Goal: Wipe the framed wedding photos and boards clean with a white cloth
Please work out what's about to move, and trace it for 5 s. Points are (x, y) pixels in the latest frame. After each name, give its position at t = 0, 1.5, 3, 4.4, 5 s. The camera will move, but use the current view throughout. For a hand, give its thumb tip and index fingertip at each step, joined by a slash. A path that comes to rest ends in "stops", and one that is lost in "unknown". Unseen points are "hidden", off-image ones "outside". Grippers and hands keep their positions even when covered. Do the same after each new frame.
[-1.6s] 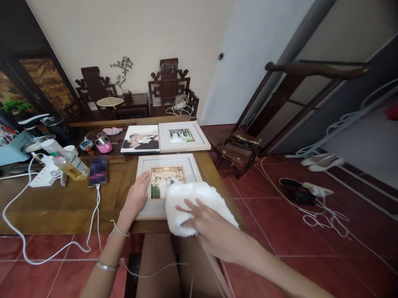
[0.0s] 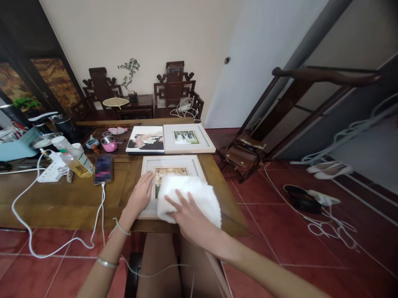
white cloth: (189, 199) (200, 207) (203, 181) (190, 191) (170, 179)
left hand: (151, 183)/(156, 175) (146, 186)/(156, 175) (144, 189)/(156, 175) (151, 183)/(155, 170) (149, 178)/(146, 164)
right hand: (183, 221)/(166, 214) (194, 229)/(178, 222) (210, 198)/(190, 189) (190, 206)/(173, 204) (164, 195)/(150, 194)

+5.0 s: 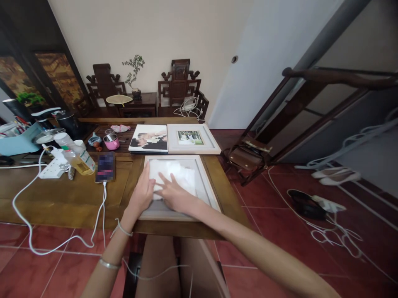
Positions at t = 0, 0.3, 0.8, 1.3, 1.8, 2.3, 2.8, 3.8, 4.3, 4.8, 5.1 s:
white cloth: (173, 180) (175, 200) (173, 213) (223, 211) (212, 184) (218, 200) (205, 159) (199, 162) (207, 208) (182, 163) (193, 200)
left hand: (152, 179)/(150, 163) (152, 177)/(155, 169) (149, 180)/(154, 170) (151, 181)/(157, 173) (146, 189)/(157, 175) (147, 187)/(158, 174) (146, 187)/(159, 176) (148, 185)/(158, 174) (148, 185)/(157, 174) (148, 186)/(157, 174) (151, 183)/(157, 173)
right hand: (167, 196)/(153, 194) (172, 220)/(155, 220) (151, 231)/(147, 225) (209, 233)/(198, 223) (205, 199)/(190, 189) (222, 224)/(200, 216) (199, 173)/(188, 164) (191, 176)/(181, 167) (210, 229)/(188, 228) (178, 178)/(167, 173) (199, 216)/(179, 217)

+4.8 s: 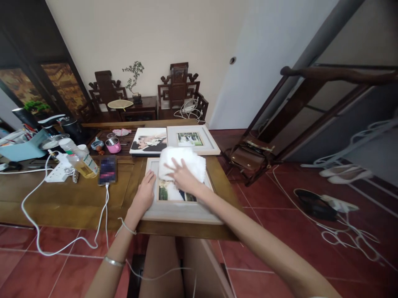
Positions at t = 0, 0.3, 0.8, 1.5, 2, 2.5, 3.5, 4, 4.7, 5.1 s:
white cloth: (182, 165) (192, 200) (174, 170) (191, 161) (186, 162) (216, 192) (222, 212) (204, 160) (201, 182) (193, 174)
left hand: (149, 187)/(158, 176) (152, 185)/(158, 174) (156, 181)/(157, 169) (154, 187)/(161, 176) (150, 190)/(161, 176) stops
right hand: (178, 179)/(167, 175) (198, 216)/(180, 217) (168, 185)/(157, 182) (187, 175)/(175, 168) (187, 173)/(177, 174) (233, 203)/(217, 205) (230, 239)/(203, 225) (198, 172)/(188, 164) (191, 191)/(178, 180) (187, 188)/(175, 182)

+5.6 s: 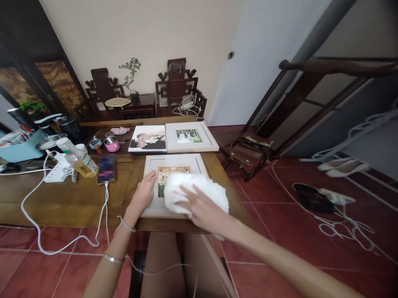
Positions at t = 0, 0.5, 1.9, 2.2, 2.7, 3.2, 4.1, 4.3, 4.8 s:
white cloth: (195, 194) (192, 170) (173, 204) (185, 210) (221, 198) (208, 173) (202, 161) (196, 160) (195, 194)
right hand: (195, 211)/(174, 204) (194, 186)/(175, 184) (159, 220)/(151, 215) (169, 228)/(162, 226) (224, 224)/(203, 213) (208, 186)/(192, 180) (198, 176)/(185, 168) (191, 174)/(181, 171) (194, 212)/(174, 207)

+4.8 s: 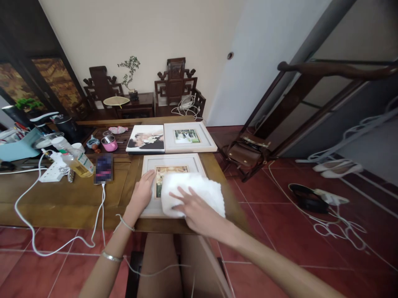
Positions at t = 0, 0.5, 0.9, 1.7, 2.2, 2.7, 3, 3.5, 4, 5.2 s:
white cloth: (192, 195) (186, 175) (188, 184) (199, 191) (168, 161) (212, 155) (212, 179) (210, 177) (216, 188) (207, 175)
right hand: (191, 213)/(171, 208) (184, 190)/(169, 187) (186, 200)/(168, 194) (199, 209)/(180, 209) (166, 174)/(156, 170) (207, 164)/(197, 162) (212, 196)/(195, 191) (207, 191)/(192, 184) (216, 207)/(197, 201) (208, 192)/(192, 185)

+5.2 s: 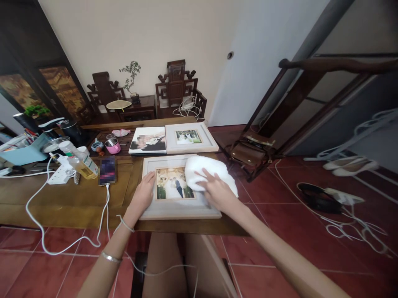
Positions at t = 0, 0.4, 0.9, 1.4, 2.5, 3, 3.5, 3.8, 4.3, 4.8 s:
white cloth: (209, 175) (213, 182) (207, 167) (163, 162) (191, 179) (190, 198) (173, 172) (171, 199) (214, 201) (159, 166)
left hand: (148, 188)/(158, 174) (148, 187)/(158, 174) (148, 187)/(158, 174) (149, 187)/(159, 176) (148, 188)/(158, 174) (151, 185)/(158, 173) (150, 177)/(150, 166) (148, 177)/(148, 167) (150, 186)/(160, 177) (150, 190)/(161, 182)
right hand: (210, 191)/(194, 185) (211, 200)/(196, 195) (206, 183)/(193, 175) (156, 170)/(150, 170) (185, 192)/(172, 186) (188, 215)/(169, 212) (161, 187)/(154, 183) (163, 220)/(152, 215) (210, 223)/(190, 214) (157, 176)/(147, 176)

